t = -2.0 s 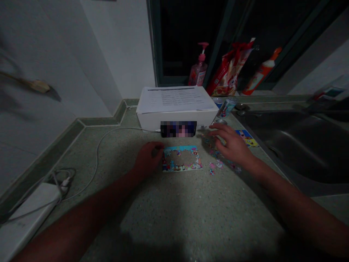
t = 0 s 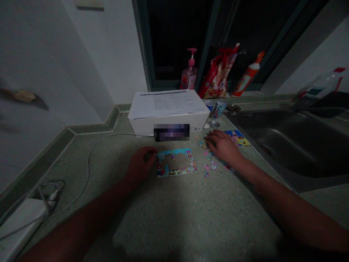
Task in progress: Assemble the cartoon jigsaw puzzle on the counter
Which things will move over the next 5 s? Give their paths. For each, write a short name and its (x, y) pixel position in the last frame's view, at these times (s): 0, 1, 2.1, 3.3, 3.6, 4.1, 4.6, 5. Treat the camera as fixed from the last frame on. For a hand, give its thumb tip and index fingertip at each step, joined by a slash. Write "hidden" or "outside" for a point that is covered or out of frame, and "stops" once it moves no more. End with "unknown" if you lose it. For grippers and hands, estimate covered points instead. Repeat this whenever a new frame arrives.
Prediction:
left hand: (154, 154)/(156, 153) (152, 151)/(151, 145) (154, 150)/(151, 146) (153, 151)/(151, 144) (153, 151)/(151, 145) (154, 150)/(152, 146) (154, 152)/(151, 144) (155, 152)/(153, 147)
right hand: (207, 142)/(204, 140) (226, 134)/(223, 131) (226, 135)/(222, 132) (222, 143)/(220, 143) (222, 143)/(220, 143) (223, 143)/(222, 145) stops

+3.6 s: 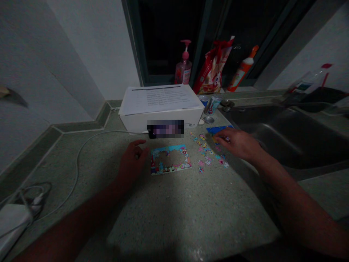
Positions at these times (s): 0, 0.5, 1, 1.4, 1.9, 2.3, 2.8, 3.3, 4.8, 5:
right hand: (217, 138)/(214, 139) (217, 139)/(216, 141) (216, 139)/(215, 141) (217, 140)/(215, 142) (217, 140)/(215, 143) (217, 142)/(216, 145) (218, 140)/(217, 143) (219, 140)/(218, 144) (208, 157)/(205, 160) (208, 156)/(203, 158)

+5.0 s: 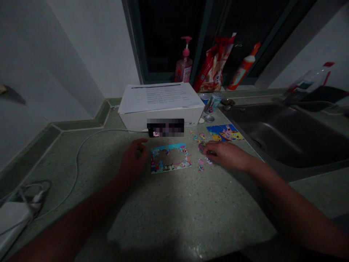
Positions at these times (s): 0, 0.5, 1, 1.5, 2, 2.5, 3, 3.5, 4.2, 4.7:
small pink and white jigsaw piece: (209, 161) (209, 161) (209, 161) (207, 156) (205, 155) (187, 153) (165, 161) stops
left hand: (145, 151)/(147, 142) (145, 151)/(147, 142) (145, 151)/(147, 142) (146, 151)/(147, 142) (146, 151)/(148, 142) (155, 158)/(158, 154) (165, 168)/(167, 167) stops
right hand: (208, 155)/(203, 157) (211, 152)/(205, 154) (208, 157)/(207, 155) (208, 158)/(207, 156) (208, 156)/(208, 157) (189, 155)/(190, 154) (167, 163)/(170, 161) (168, 163)/(170, 161) (170, 164)/(167, 159) (171, 165)/(167, 160)

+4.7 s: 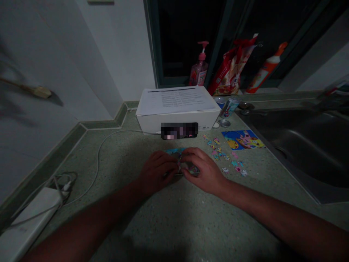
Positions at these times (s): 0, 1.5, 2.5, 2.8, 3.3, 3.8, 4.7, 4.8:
small pink and white jigsaw piece: (179, 165) (189, 154) stops
left hand: (177, 169)/(179, 169) (170, 161)/(173, 157) (171, 161)/(173, 158) (171, 161)/(174, 157) (172, 164)/(176, 158) stops
right hand: (184, 168)/(180, 163) (190, 156)/(187, 152) (192, 155)/(186, 153) (192, 155)/(187, 152) (190, 155)/(187, 153) (189, 157)/(184, 154) stops

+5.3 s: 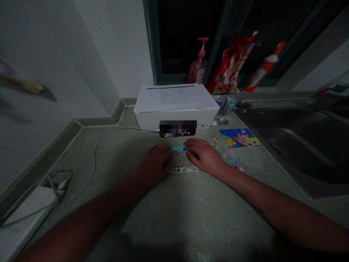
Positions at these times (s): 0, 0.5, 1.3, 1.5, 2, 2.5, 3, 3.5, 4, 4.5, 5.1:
left hand: (171, 161)/(174, 155) (171, 161)/(174, 155) (171, 161)/(175, 155) (171, 161)/(174, 155) (168, 157)/(171, 152) (160, 151)/(163, 148) stops
right hand: (187, 153)/(184, 151) (187, 153)/(182, 152) (192, 152)/(185, 151) (193, 152)/(185, 149) (194, 151)/(186, 146) (215, 147)/(208, 142) (227, 141)/(219, 137) (218, 157)/(213, 159) (216, 166)/(213, 166) (217, 163)/(213, 166) (214, 164)/(211, 165)

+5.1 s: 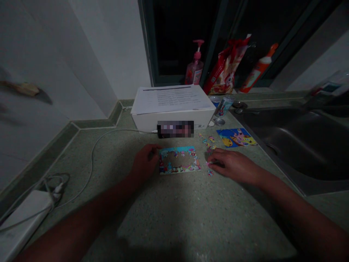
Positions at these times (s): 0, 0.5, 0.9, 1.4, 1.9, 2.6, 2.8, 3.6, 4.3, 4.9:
right hand: (211, 164)/(209, 165) (212, 160)/(205, 160) (213, 160)/(210, 162) (220, 153)/(214, 155) (221, 149)/(215, 149) (210, 151)/(208, 151) (209, 151)/(207, 151) (215, 152)/(205, 153) (228, 145)/(218, 144) (230, 150)/(228, 152)

